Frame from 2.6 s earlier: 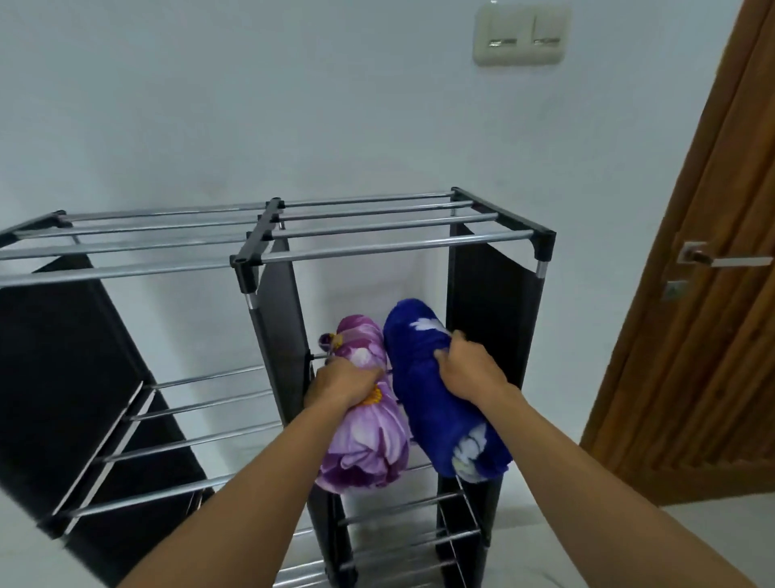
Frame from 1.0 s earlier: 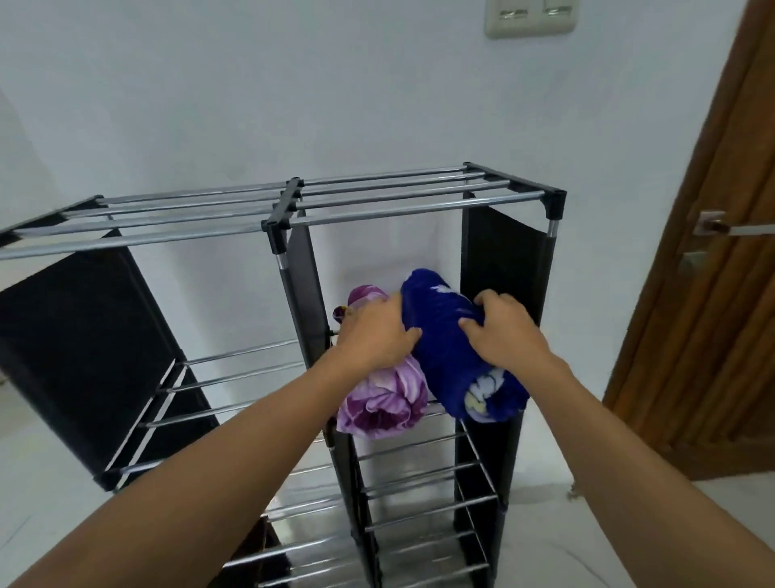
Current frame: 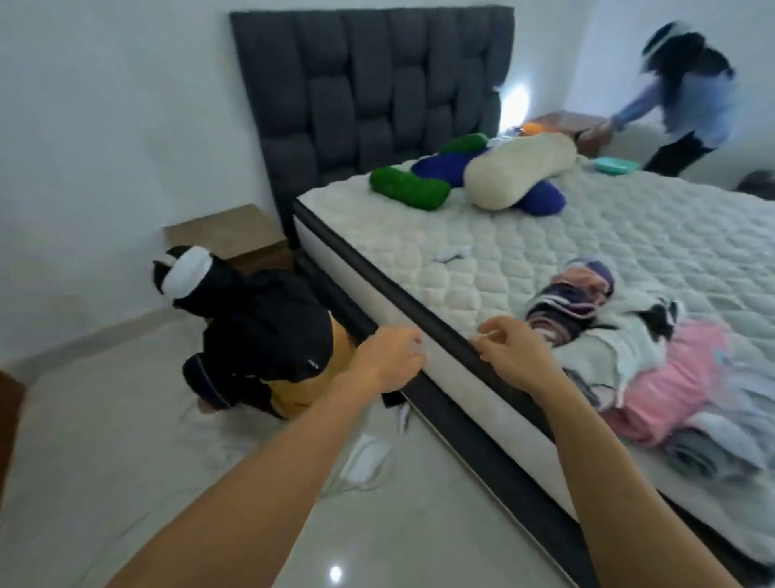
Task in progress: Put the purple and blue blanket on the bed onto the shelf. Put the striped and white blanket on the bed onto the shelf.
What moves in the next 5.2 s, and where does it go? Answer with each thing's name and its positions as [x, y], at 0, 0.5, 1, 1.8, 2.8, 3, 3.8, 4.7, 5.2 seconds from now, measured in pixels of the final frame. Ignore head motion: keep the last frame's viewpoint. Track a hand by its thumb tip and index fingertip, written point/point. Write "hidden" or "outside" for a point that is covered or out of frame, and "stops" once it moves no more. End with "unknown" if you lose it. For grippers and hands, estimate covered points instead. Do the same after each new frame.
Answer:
purple, peach and white striped rolled blanket: [569, 303] [569, 303] [569, 303] [596, 318] [628, 300] [607, 290] [187, 440] hidden hidden
white cartoon-print rolled blanket: [618, 349] [618, 349] [618, 349] [650, 358] [703, 354] [702, 320] [367, 351] hidden hidden
left hand: [426, 352]/[420, 348] [600, 340]/[592, 343] [616, 291]/[576, 286] [599, 320]/[593, 323] [640, 291]/[627, 293] [614, 282]/[605, 281] [168, 463]/[155, 458] unknown
right hand: [471, 339]/[475, 337] [676, 375]/[680, 380] [648, 326]/[672, 334] [633, 341]/[675, 351] [715, 332]/[719, 325] [718, 305]/[724, 300] [382, 330]/[378, 310] unknown

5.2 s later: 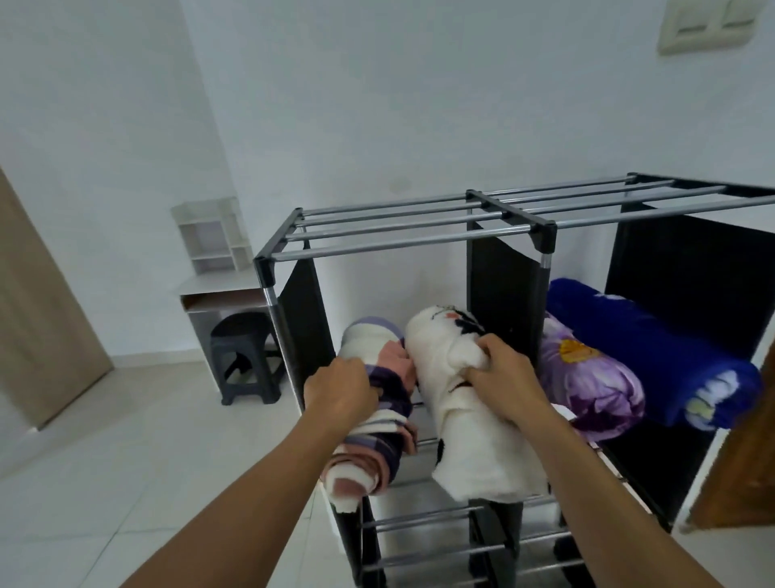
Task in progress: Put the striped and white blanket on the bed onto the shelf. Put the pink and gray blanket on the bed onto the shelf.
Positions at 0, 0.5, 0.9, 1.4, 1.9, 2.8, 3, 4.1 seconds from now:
white cartoon-print rolled blanket: [466, 404] [459, 418] [459, 399] [450, 399] [463, 393] stops
left hand: [373, 380]/[357, 374] [387, 372]/[343, 364] [366, 371]/[338, 340] [368, 373]/[334, 357] [438, 360]/[433, 346] unknown
right hand: [471, 368]/[469, 345] [431, 391]/[471, 352] [468, 356]/[462, 340] [444, 363]/[454, 352] [491, 391]/[504, 382] unknown

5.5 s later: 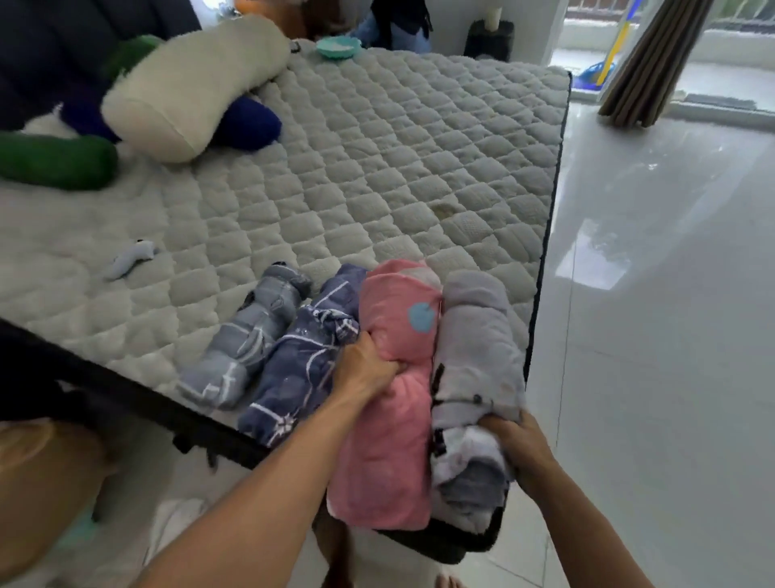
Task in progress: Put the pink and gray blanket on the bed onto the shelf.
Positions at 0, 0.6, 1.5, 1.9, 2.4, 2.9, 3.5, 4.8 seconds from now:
pink rolled blanket: [390, 394] outside hidden hidden hidden hidden hidden hidden
light gray rolled blanket: [475, 388] [340, 568] hidden hidden hidden hidden hidden hidden
left hand: [408, 363]/[372, 344] outside unknown
right hand: [470, 416]/[481, 396] outside/[351, 567] unknown

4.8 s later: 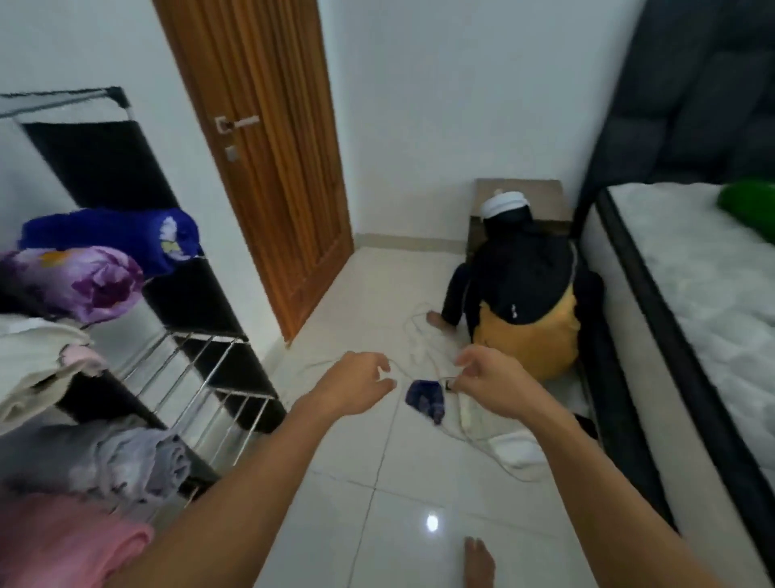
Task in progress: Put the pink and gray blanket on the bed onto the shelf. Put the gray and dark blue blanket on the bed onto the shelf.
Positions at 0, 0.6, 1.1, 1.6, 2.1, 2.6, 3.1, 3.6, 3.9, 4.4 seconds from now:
gray rolled blanket with white lines: hidden outside outside outside outside outside outside [609, 402] [432, 398] [291, 397]
dark blue rolled blanket with white lines: hidden outside outside outside outside outside outside [756, 443] [544, 378] [380, 349]
left hand: [396, 379]/[389, 369] outside outside outside outside outside outside [637, 404]/[603, 403] [448, 387]/[425, 400] [301, 378]/[288, 397]
right hand: [451, 382]/[451, 366] outside outside outside outside outside outside [745, 447]/[759, 426] [545, 384]/[543, 331] [374, 345]/[361, 310]

